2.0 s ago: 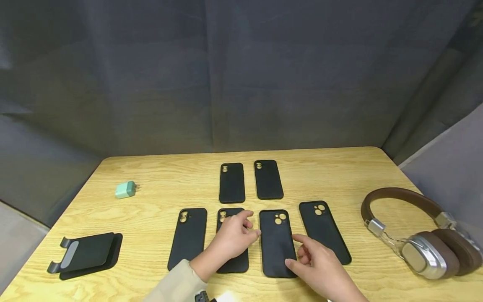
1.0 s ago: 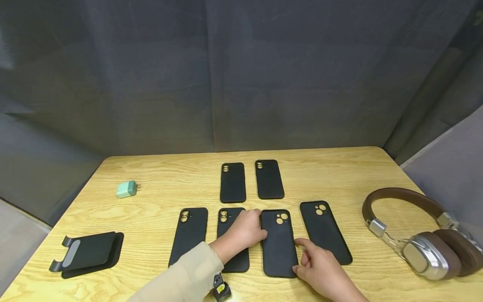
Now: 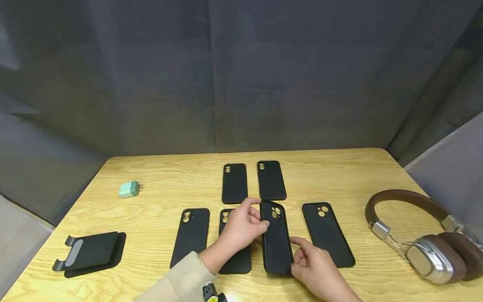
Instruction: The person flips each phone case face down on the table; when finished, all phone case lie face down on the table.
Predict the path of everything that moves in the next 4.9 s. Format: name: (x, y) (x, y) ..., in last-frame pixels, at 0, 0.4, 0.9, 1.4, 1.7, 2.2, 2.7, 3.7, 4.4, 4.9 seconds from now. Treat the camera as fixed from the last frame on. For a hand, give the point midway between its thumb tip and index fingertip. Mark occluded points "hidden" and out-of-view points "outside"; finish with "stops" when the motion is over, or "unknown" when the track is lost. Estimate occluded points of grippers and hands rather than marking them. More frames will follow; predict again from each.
black phone case: (276, 238) (274, 237) (269, 237) (269, 238) (270, 238) (270, 235) (271, 234) (279, 229) (281, 235) (282, 239)
left hand: (271, 210) (274, 206) (272, 206) (273, 206) (274, 206) (275, 205) (273, 206) (271, 218) (272, 223) (272, 225)
right hand: (297, 251) (290, 253) (282, 253) (281, 251) (283, 242) (275, 248) (275, 244) (293, 240) (302, 249) (302, 252)

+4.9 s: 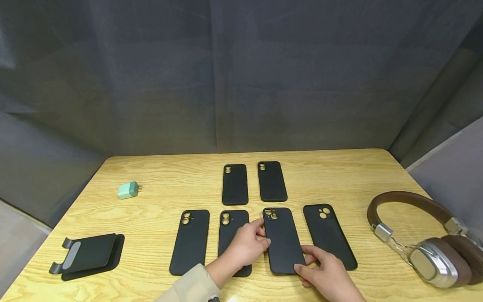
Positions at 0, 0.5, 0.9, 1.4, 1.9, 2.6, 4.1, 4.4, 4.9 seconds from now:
black phone case: (330, 236) (330, 236) (330, 236) (330, 236) (330, 236) (331, 236) (327, 229) (322, 232) (315, 235)
left hand: (273, 227) (271, 229) (270, 229) (288, 215) (312, 213) (315, 213) (320, 197) (319, 200) (314, 203)
right hand: (303, 254) (301, 256) (301, 255) (325, 236) (350, 236) (350, 241) (346, 241) (334, 246) (328, 249)

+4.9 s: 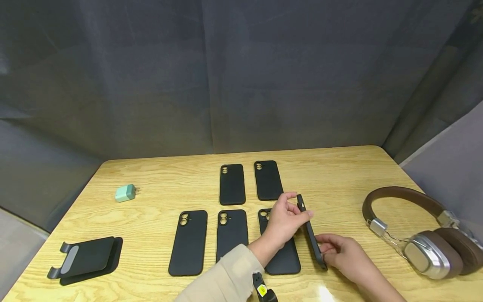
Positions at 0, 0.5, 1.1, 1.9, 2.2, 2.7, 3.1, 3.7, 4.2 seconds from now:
black phone case: (312, 232) (312, 234) (313, 233) (318, 227) (320, 224) (327, 222) (330, 224) (325, 232) (327, 233)
left hand: (310, 201) (311, 201) (313, 200) (313, 200) (315, 203) (313, 207) (314, 207) (310, 215) (311, 217)
right hand: (325, 245) (323, 244) (324, 236) (326, 233) (331, 230) (348, 232) (354, 233) (346, 238) (346, 238)

